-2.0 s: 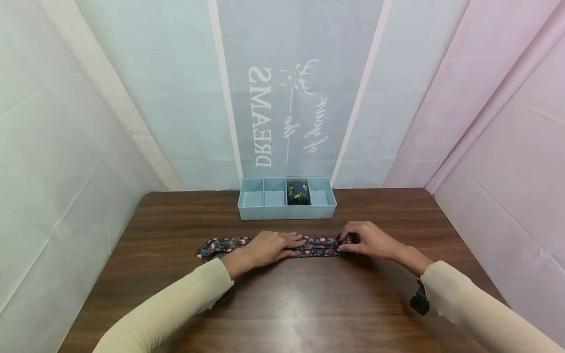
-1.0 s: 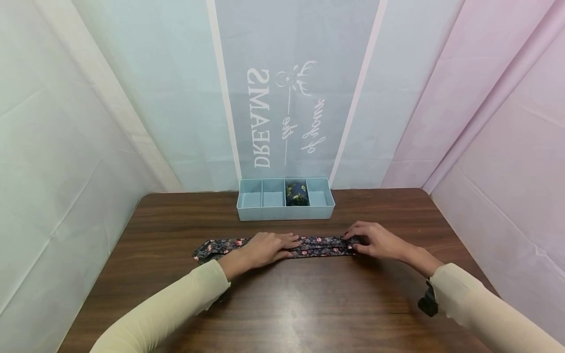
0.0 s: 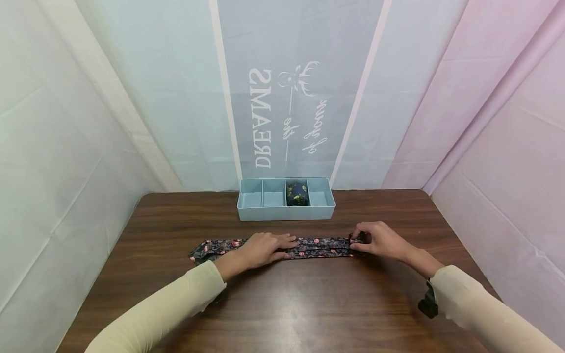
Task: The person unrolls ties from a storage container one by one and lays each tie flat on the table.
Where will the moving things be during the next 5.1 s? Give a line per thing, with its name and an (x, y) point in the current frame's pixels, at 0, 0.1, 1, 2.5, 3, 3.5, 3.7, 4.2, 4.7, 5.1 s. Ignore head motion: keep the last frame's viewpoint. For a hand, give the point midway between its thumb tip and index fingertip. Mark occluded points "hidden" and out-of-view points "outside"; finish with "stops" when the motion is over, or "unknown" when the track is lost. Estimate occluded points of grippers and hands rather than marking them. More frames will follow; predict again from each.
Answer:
left hand: (298, 252) (297, 251) (294, 252) (311, 255) (304, 254) (298, 253) (296, 254) (292, 254) (304, 252) (312, 251)

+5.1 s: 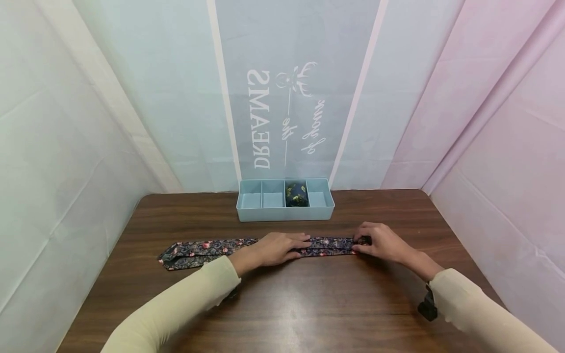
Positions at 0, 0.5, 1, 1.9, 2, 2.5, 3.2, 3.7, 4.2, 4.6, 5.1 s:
dark floral tie with pink flowers: (307, 247) (305, 247) (304, 247) (298, 248) (298, 247) (294, 247) (292, 247) (292, 248) (288, 247) (285, 247) (281, 247)
left hand: (311, 252) (305, 251) (303, 251) (300, 251) (299, 251) (294, 251) (292, 252) (291, 251) (287, 251) (284, 251) (280, 251)
right hand: (359, 247) (362, 247) (370, 245) (382, 242) (384, 242) (383, 242) (387, 243) (395, 247) stops

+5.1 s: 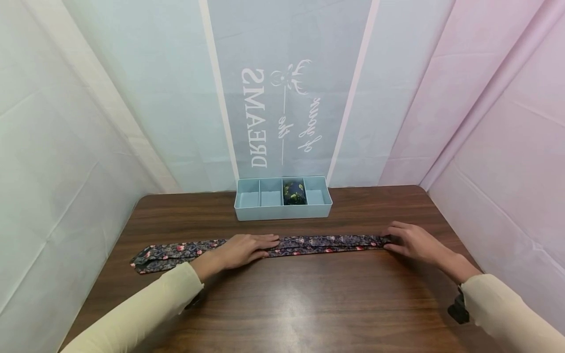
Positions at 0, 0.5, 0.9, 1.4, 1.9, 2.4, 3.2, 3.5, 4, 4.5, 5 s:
dark floral tie with pink flowers: (279, 246) (289, 247) (243, 245) (240, 244) (240, 244) (236, 245) (268, 248) stops
left hand: (278, 250) (295, 248) (307, 252) (303, 252) (302, 251) (298, 252) (257, 240) (235, 234) (196, 232) (169, 236) (154, 246)

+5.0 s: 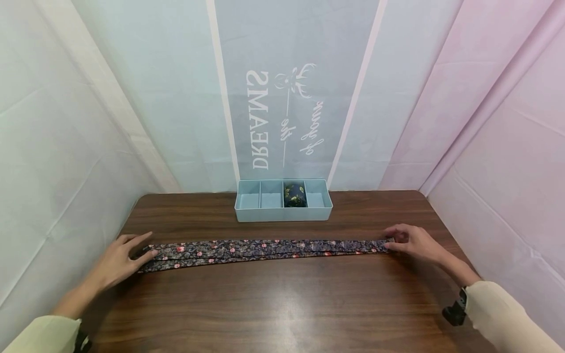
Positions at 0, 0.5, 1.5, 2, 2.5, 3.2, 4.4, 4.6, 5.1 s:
dark floral tie with pink flowers: (267, 249) (267, 249) (267, 249) (266, 249) (266, 249) (268, 238) (279, 228) stops
left hand: (153, 245) (155, 249) (157, 254) (154, 254) (152, 251) (158, 235) (177, 227) (178, 229) (179, 231)
right hand: (392, 241) (391, 242) (391, 247) (392, 245) (395, 242) (403, 229) (402, 219) (401, 220) (399, 223)

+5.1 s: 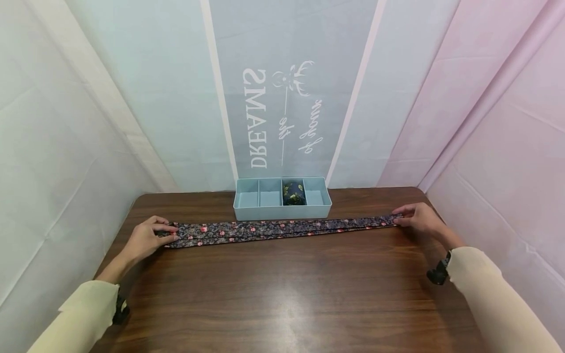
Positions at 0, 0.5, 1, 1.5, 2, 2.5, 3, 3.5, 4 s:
left hand: (178, 236) (179, 237) (187, 216) (216, 200) (242, 193) (253, 190) (257, 190) (262, 190) (264, 190)
right hand: (401, 220) (400, 220) (399, 204) (384, 191) (363, 185) (343, 183) (323, 182) (310, 184) (302, 186)

